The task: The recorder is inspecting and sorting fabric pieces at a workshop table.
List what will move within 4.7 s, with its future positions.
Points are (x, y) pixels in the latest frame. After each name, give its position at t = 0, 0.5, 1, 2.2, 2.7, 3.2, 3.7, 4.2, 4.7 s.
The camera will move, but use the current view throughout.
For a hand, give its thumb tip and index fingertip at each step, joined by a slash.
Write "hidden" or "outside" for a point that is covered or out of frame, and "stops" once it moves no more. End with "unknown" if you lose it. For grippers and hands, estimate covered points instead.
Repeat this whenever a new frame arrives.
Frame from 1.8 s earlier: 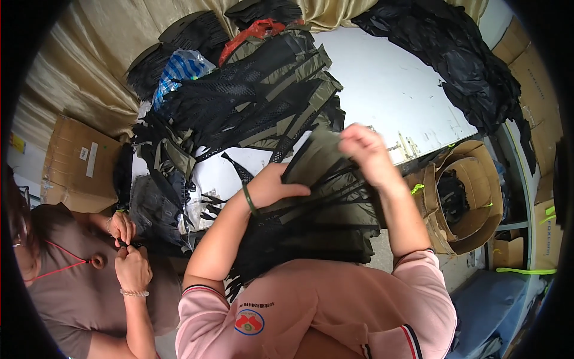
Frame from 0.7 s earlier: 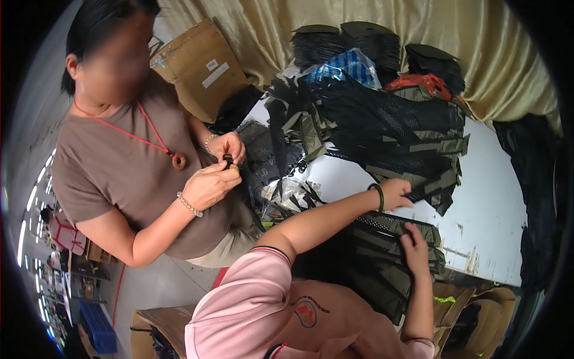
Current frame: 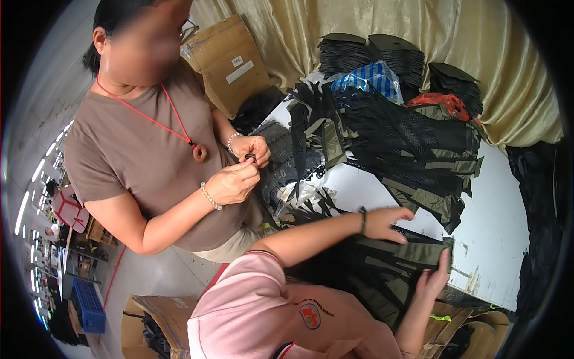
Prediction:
olive and black mesh fabric strip: hidden hidden hidden hidden (439, 206) (439, 206) (428, 199) (435, 235) (423, 242)
left hand: (402, 244)/(412, 220) (435, 262)/(432, 255) (426, 267)/(419, 257) (423, 245)/(430, 243) (425, 238)/(423, 241) (403, 260)/(419, 237) (388, 279)/(403, 260) (432, 231)/(431, 227) (424, 241)/(420, 234)
right hand: (447, 251)/(447, 246) (440, 265)/(445, 257) (435, 261)/(437, 259) (429, 262)/(425, 260) (437, 258)/(448, 252) (432, 259)/(441, 251) (439, 213)/(447, 216) (441, 242)/(453, 242) (438, 241)/(440, 239)

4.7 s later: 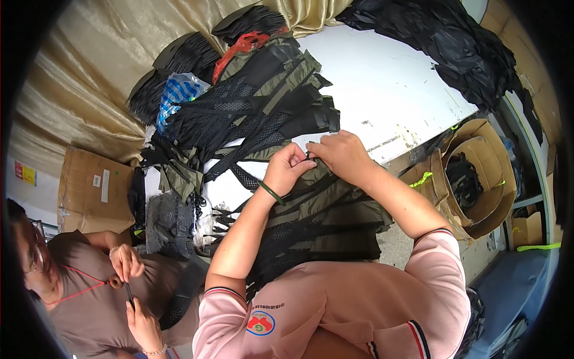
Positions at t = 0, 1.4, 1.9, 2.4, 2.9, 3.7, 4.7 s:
olive and black mesh fabric strip: (303, 173) (297, 176) (295, 178) (302, 166) (295, 161) stops
olive and black mesh fabric strip: hidden (266, 154) (266, 154) (266, 154) (276, 162) (315, 174) (317, 187)
left hand: (313, 165)/(303, 165) (305, 167)/(305, 165) (302, 160)/(312, 169) (274, 187)/(266, 184) (288, 163)/(284, 161) (336, 164)/(328, 164) (331, 183)/(326, 180)
right hand: (322, 155)/(320, 152) (321, 151)/(321, 144) (308, 156)/(311, 154) (356, 157)/(363, 147) (316, 173)/(317, 166) (338, 165)/(341, 145) (333, 164)/(335, 172)

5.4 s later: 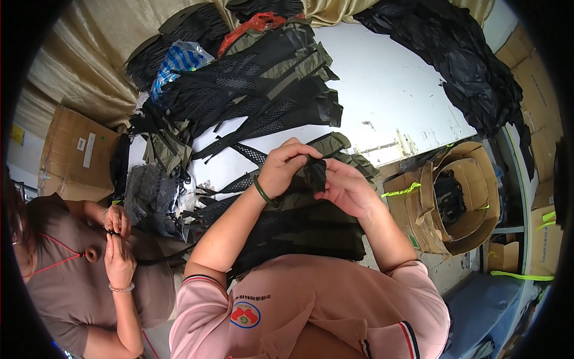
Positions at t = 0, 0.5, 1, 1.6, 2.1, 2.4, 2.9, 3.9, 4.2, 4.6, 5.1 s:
olive and black mesh fabric strip: (300, 178) (300, 179) (306, 172) (305, 169) (320, 166) (310, 178) (309, 179) (309, 179) hidden hidden hidden
olive and black mesh fabric strip: hidden hidden hidden hidden (295, 74) (295, 74) (295, 74) (326, 117) (308, 157) (316, 176) (316, 181)
left hand: (306, 162)/(319, 157) (306, 162)/(321, 157) (316, 168)/(319, 156) (320, 171)/(322, 171) (271, 183)/(260, 179) (262, 135)/(246, 113) (242, 121)/(250, 102) (247, 180)/(249, 176) (284, 165)/(282, 141) (326, 165)/(320, 164) (323, 175)/(317, 171)
right hand: (330, 173)/(318, 168) (324, 181)/(313, 172) (343, 164)/(340, 161) (337, 133)/(340, 133) (366, 135)/(371, 142) (346, 163)/(358, 157) (346, 152)/(351, 144) (356, 97)/(338, 97) (331, 142)/(332, 134) (342, 162)/(341, 154) (331, 164)/(327, 152)

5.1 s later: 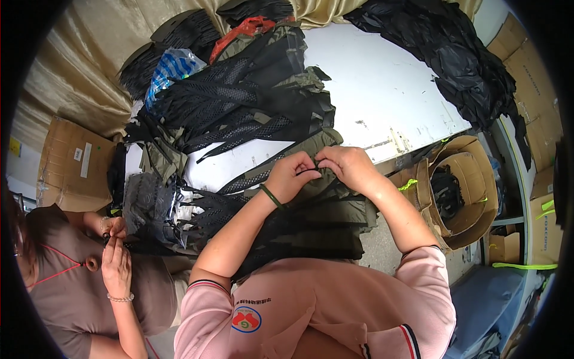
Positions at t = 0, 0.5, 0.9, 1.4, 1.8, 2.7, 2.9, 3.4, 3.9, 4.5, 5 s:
olive and black mesh fabric strip: (309, 182) (318, 189) (314, 189) (305, 198) (299, 194) (302, 186) (318, 172) (292, 172) (289, 171) hidden hidden
olive and black mesh fabric strip: hidden hidden hidden hidden hidden hidden hidden (286, 124) (278, 121) (323, 171) (316, 182)
left hand: (317, 176)/(311, 172) (322, 189)/(316, 184) (311, 184)/(304, 181) (314, 189)/(318, 187) (304, 175)/(315, 171) (309, 169)/(314, 167) (291, 193)/(288, 187) (299, 211)/(295, 178) (269, 173)/(267, 160) (326, 163)/(331, 161) (328, 176)/(323, 171)
right hand: (325, 165)/(320, 153) (323, 158)/(331, 160) (325, 165)/(327, 175) (318, 177)/(322, 181) (321, 190)/(309, 192) (322, 176)/(325, 176) (355, 159)/(360, 163) (315, 145)/(318, 137) (287, 124)/(285, 119) (344, 171)/(352, 154) (338, 168)/(334, 157)

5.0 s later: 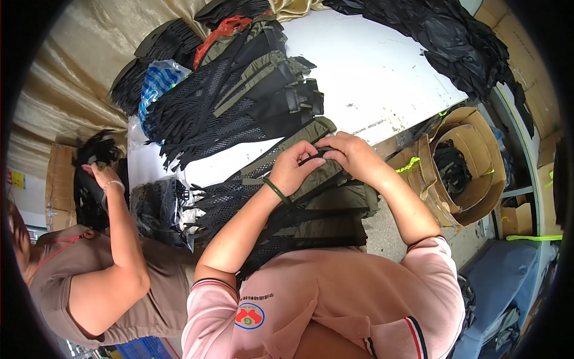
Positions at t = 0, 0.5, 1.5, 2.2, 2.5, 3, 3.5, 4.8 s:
olive and black mesh fabric strip: (309, 171) (325, 173) (315, 182) (301, 185) (303, 187) (291, 188) (283, 192) (286, 189)
left hand: (321, 163)/(316, 159) (330, 188)/(326, 186) (321, 193)/(318, 190) (308, 180)/(307, 175) (306, 181)/(302, 177) (293, 175)/(298, 163) (289, 180)/(295, 165) (292, 174)/(292, 164)
right hand: (331, 154)/(325, 143) (348, 135)/(355, 142) (327, 166)/(332, 169) (317, 168)/(321, 171) (318, 169)/(318, 168) (320, 183)/(308, 177) (305, 176)/(308, 174) (309, 189)/(299, 180)

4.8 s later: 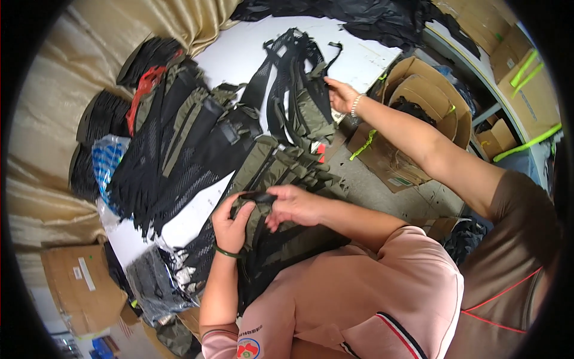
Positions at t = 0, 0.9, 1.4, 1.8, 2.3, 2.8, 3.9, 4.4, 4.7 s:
olive and black mesh fabric strip: (254, 220) (263, 209) (280, 204) (268, 222) stops
black mesh fabric strip: hidden (211, 159) (211, 159) (219, 152) (205, 129) (219, 129) (220, 134) (220, 150) (229, 164)
left hand: (252, 206)/(248, 196) (262, 195)/(257, 184) (292, 228)/(272, 194) (236, 170)/(216, 153) (244, 180)/(225, 161) (243, 178)/(226, 160) (241, 176)/(227, 159) (240, 176)/(226, 160) (232, 176)/(225, 162)
right hand: (273, 213)/(261, 208) (272, 178)/(270, 175) (296, 148)/(294, 143) (236, 132)/(243, 121) (223, 99)/(227, 99) (246, 101)/(243, 97) (245, 109)/(248, 103) (234, 149)/(229, 125) (256, 191)/(248, 167)

